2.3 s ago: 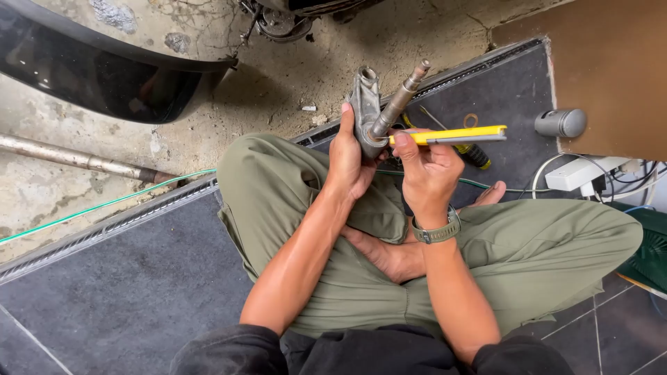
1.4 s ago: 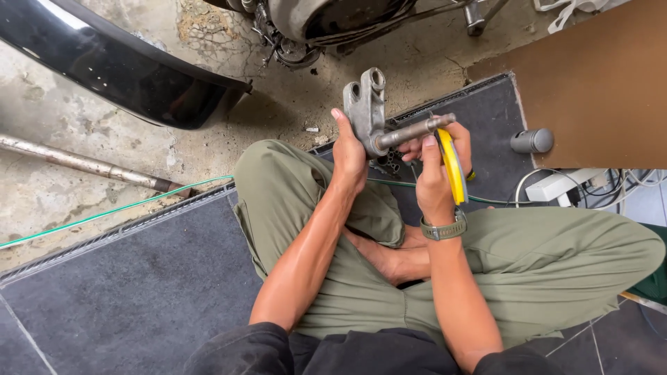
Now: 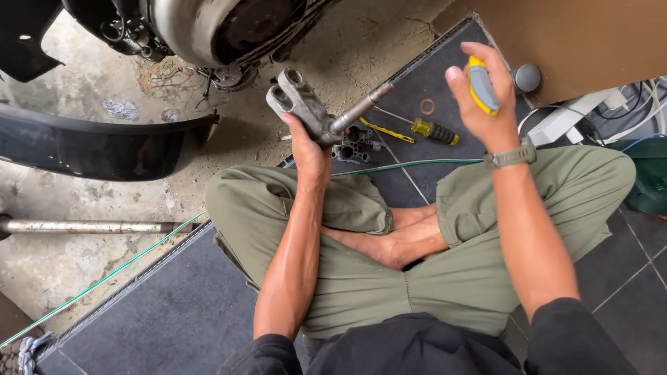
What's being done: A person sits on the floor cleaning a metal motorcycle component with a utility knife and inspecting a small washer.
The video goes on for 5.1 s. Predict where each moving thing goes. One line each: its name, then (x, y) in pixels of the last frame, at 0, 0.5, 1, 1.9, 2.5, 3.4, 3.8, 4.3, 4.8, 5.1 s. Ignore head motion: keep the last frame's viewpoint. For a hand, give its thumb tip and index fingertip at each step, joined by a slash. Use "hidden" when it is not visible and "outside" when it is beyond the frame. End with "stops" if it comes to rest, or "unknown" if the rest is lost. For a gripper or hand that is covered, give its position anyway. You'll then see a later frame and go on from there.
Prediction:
grey metal forked arm with spindle: (318, 118) (331, 123) (329, 125) (325, 147) (320, 145) (328, 142) (328, 142) (369, 90) (416, 79) (421, 86)
yellow and grey utility knife: (482, 86) (445, 88) (451, 83) (459, 81) stops
small copper-coloured washer: (427, 106) (427, 106) (427, 106) (427, 106) (428, 108) (413, 135) (412, 141) (528, 77) (509, 77) (508, 76)
left hand: (285, 116)/(318, 105) (297, 105)/(342, 115) (296, 108)/(342, 112) (296, 131)/(338, 118) (289, 131)/(334, 112) (297, 127)/(337, 110) (297, 126)/(337, 110) (354, 63)/(363, 80) (428, 51)/(398, 75) (432, 60)/(398, 78)
right hand: (453, 71)/(462, 50) (453, 102)/(462, 98) (453, 102)/(460, 92) (423, 113)/(432, 100) (424, 112)/(436, 98) (426, 127)/(427, 130) (421, 135)/(427, 134) (535, 70)/(539, 58) (522, 68)/(517, 60) (521, 67)/(518, 59)

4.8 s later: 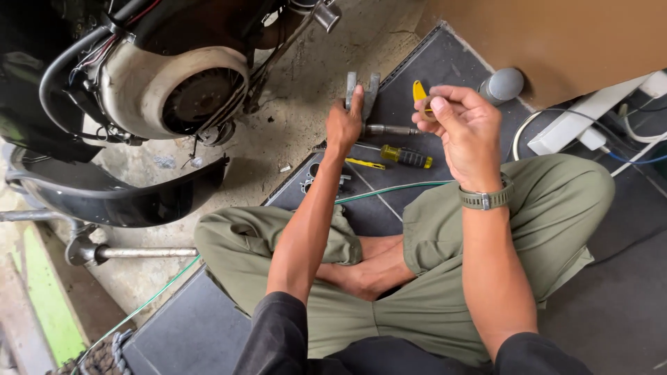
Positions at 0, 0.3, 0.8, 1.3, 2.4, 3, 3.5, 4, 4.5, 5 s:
grey metal forked arm with spindle: (367, 110) (377, 115) (382, 121) (365, 121) stops
yellow and grey utility knife: (421, 98) (421, 98) (421, 98) (421, 98) (419, 80) (331, 87) (319, 99) (302, 126) (291, 117) (288, 124)
small copper-coloured washer: (428, 108) (422, 110) (395, 127) (370, 131) (289, 147) (272, 106) (265, 110) (255, 112) (264, 113) (268, 112)
left hand: (364, 87)/(356, 107) (374, 92)/(359, 107) (382, 104)/(353, 114) (337, 110)/(348, 126) (284, 153)/(286, 150) (265, 107)/(269, 99) (258, 113)/(263, 108) (252, 115)/(254, 112) (256, 117)/(260, 113) (260, 118)/(262, 112)
right hand: (435, 100)/(434, 91) (428, 101)/(427, 92) (400, 122)/(399, 114) (377, 127)/(380, 117) (389, 87)/(391, 86) (320, 87)/(309, 67) (310, 107)/(314, 89) (287, 137)/(301, 120) (276, 121)/(271, 91) (269, 123)/(263, 93)

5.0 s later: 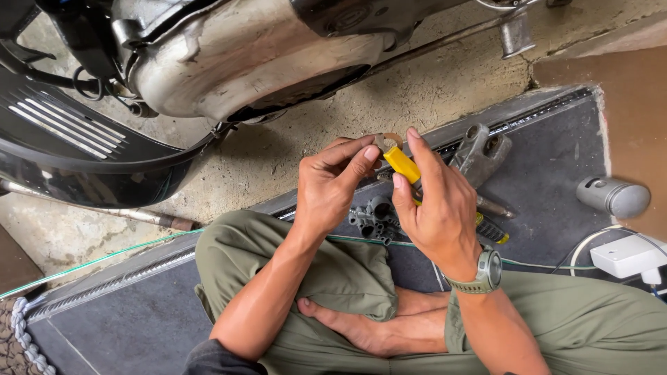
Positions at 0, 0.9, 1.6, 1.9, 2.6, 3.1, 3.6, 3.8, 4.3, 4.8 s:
yellow and grey utility knife: (405, 168) (407, 176) (406, 180) (405, 182) (400, 183) (403, 185) (406, 186) (405, 186) stops
small copper-coloured washer: (389, 144) (388, 150) (385, 153) (383, 155) (380, 154) (382, 155) (388, 153) (385, 155) stops
left hand: (374, 149)/(375, 135) (379, 159)/(381, 142) (377, 161)/(380, 148) (375, 162)/(376, 154) (367, 163)/(368, 156) (370, 166)/(370, 151) (374, 170)/(378, 152) (374, 170)/(375, 156) (371, 169)/(371, 161) (368, 169)/(368, 164)
right hand: (397, 174)/(411, 129) (401, 181)/(394, 134) (397, 183)/(394, 138) (396, 184)/(391, 139) (393, 187)/(392, 144) (394, 192)/(396, 143) (397, 193)/(406, 144) (396, 192)/(403, 146) stops

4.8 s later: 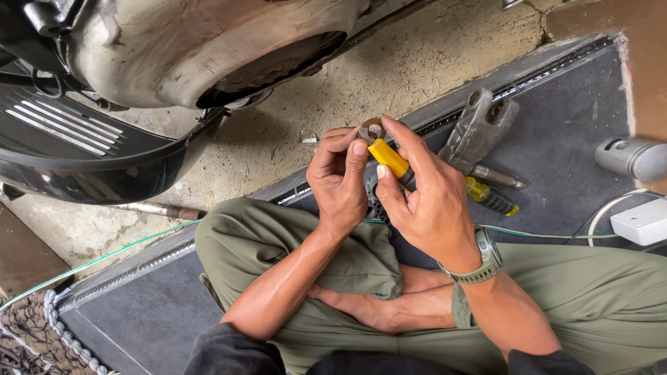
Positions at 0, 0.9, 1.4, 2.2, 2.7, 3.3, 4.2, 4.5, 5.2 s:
yellow and grey utility knife: (393, 161) (411, 143) (410, 142) (393, 141) stops
small copper-coloured washer: (373, 130) (375, 128) (371, 122) (378, 113) (380, 117) stops
left hand: (360, 145)/(360, 140) (355, 136)/(362, 125) (358, 133)/(358, 124) (369, 121)/(365, 115) (372, 127)/(367, 123) stops
right hand: (386, 167)/(389, 120) (409, 148)/(416, 117) (409, 147)/(417, 123) (384, 145)/(391, 134) (388, 145)/(391, 139) (386, 146)/(390, 142) (389, 143)/(392, 140) (384, 148)/(387, 144) (389, 145)/(390, 141)

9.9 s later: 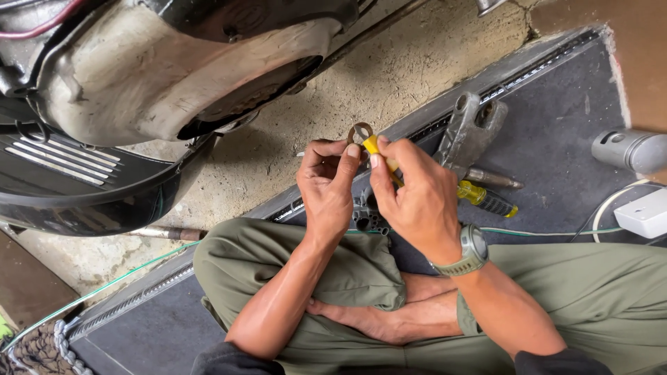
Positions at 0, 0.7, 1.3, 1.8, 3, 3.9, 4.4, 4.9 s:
yellow and grey utility knife: (381, 154) (415, 125) (408, 148) (406, 148) (379, 157) stops
small copper-coloured washer: (361, 134) (358, 141) (372, 148) (364, 141) (361, 134) stops
left hand: (355, 148)/(351, 146) (351, 151)/(350, 152) (369, 156)/(363, 157) (357, 142)/(355, 140) (354, 145)/(349, 141) stops
right hand: (377, 155)/(378, 151) (418, 134)/(424, 120) (384, 147)/(383, 153) (394, 146)/(410, 117) (367, 158)/(371, 148) stops

